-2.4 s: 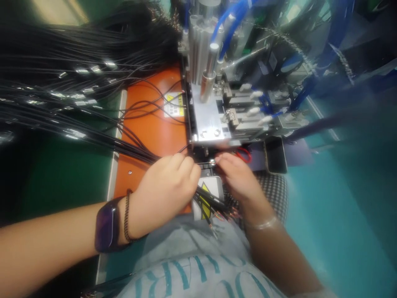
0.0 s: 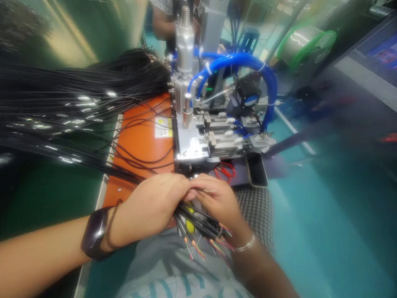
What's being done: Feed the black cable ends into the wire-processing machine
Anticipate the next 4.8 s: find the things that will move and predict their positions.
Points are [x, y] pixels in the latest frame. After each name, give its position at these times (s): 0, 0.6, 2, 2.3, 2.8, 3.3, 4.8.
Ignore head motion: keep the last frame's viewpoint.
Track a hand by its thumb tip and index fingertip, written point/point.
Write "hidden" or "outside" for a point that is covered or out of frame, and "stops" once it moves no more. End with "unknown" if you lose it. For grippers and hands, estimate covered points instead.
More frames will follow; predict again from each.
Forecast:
bunch of black cables with stripped ends: [133, 178] [131, 175] [138, 176] [137, 173] stops
left hand: [186, 199]/[193, 189] [176, 189]/[177, 192] [172, 193]/[192, 174] [180, 189]/[196, 180] [178, 188]/[196, 179] stops
right hand: [190, 190]/[183, 188] [201, 182]/[198, 179] [199, 177]/[198, 183] [202, 181]/[200, 183] [203, 179]/[203, 182] [204, 175]/[202, 177] [201, 175]/[201, 178]

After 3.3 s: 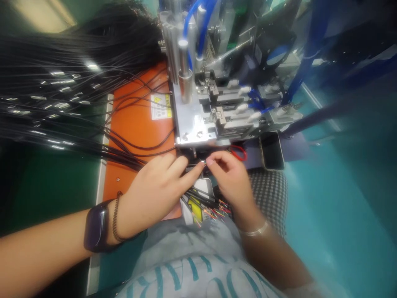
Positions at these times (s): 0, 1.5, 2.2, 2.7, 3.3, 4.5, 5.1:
bunch of black cables with stripped ends: [131, 162] [133, 161] [132, 167] [124, 165] [123, 160] [121, 161] [127, 162]
left hand: [182, 180]/[202, 164] [179, 178]/[203, 163] [178, 184]/[184, 174] [172, 183]/[185, 169] [184, 185]/[186, 179] [184, 182]/[186, 176] [189, 191]/[200, 170]
right hand: [210, 161]/[208, 163] [207, 161]/[206, 164] [204, 159]/[207, 166] [210, 220]/[195, 222] [197, 175]/[188, 171] [200, 180]/[196, 179] [209, 194]/[211, 184]

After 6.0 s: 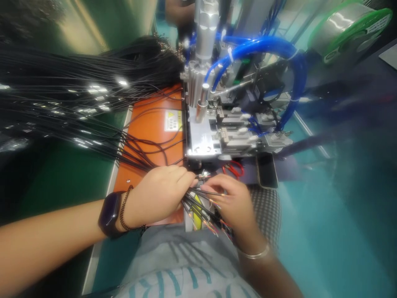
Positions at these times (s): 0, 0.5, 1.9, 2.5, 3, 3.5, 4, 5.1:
left hand: [192, 185]/[190, 185] [192, 193]/[194, 181] [186, 179]/[204, 173] [190, 182]/[204, 175] [190, 182]/[207, 174] [188, 181]/[187, 182] [189, 182]/[189, 180] [180, 189]/[187, 181]
right hand: [201, 185]/[204, 189] [200, 185]/[196, 188] [209, 176]/[210, 179] [210, 175]/[212, 178] [210, 172]/[210, 176] [210, 170]/[208, 171] [209, 170]/[210, 173] [213, 206]/[201, 208]

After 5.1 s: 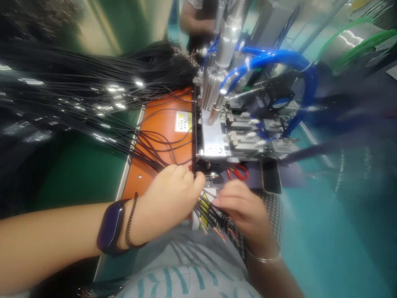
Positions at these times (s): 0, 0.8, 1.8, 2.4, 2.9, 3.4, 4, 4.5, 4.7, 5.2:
left hand: [189, 187]/[196, 180] [198, 188]/[207, 181] [196, 184]/[193, 189] [197, 181]/[208, 178] [197, 179]/[207, 176] [194, 180]/[214, 175] [194, 179]/[200, 178] [186, 189]/[195, 178] stops
right hand: [222, 205]/[211, 205] [217, 187]/[207, 181] [212, 183]/[204, 185] [219, 178]/[218, 182] [218, 175]/[217, 176] [218, 173]/[217, 177] [219, 172]/[216, 174] [221, 172]/[218, 174] [217, 171]/[217, 175] [215, 171]/[215, 177]

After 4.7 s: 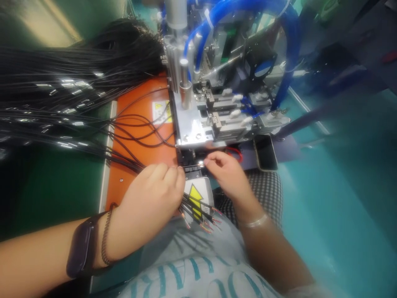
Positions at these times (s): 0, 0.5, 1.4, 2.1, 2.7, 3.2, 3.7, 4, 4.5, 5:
bunch of black cables with stripped ends: [133, 166] [132, 163] [123, 156] [120, 159] [123, 158] [127, 170] [157, 166] [157, 167] [122, 174] [116, 166]
left hand: [169, 186]/[180, 171] [168, 185]/[181, 170] [170, 171]/[176, 167] [166, 179]/[171, 181] [177, 182]/[178, 181] [174, 193]/[186, 190] [143, 164]/[137, 167] [142, 159]/[139, 160] [179, 192]/[180, 198] [102, 177]/[91, 157]
right hand: [204, 160]/[205, 164] [202, 160]/[203, 167] [198, 189]/[183, 190] [215, 201]/[207, 204] [209, 204]/[198, 203] [214, 195]/[205, 196] [234, 200]/[228, 196] [240, 167]/[236, 170] [230, 167]/[227, 168] [208, 201]/[202, 203]

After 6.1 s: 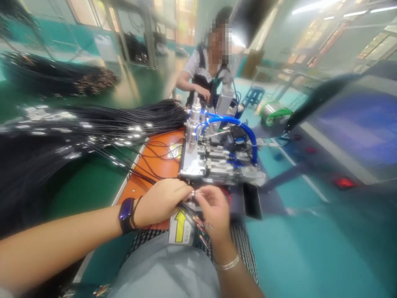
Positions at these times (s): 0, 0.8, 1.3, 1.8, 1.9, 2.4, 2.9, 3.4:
left hand: [185, 196]/[192, 194] [184, 193]/[182, 196] [183, 193]/[180, 197] [181, 196]/[179, 201] [182, 197]/[180, 201] [180, 196]/[187, 194] [176, 197]/[189, 190] [176, 193]/[190, 191]
right hand: [198, 193]/[199, 191] [195, 193]/[195, 195] [196, 192]/[195, 194] [192, 193]/[189, 193] [189, 194]/[185, 195] [193, 188]/[192, 191] stops

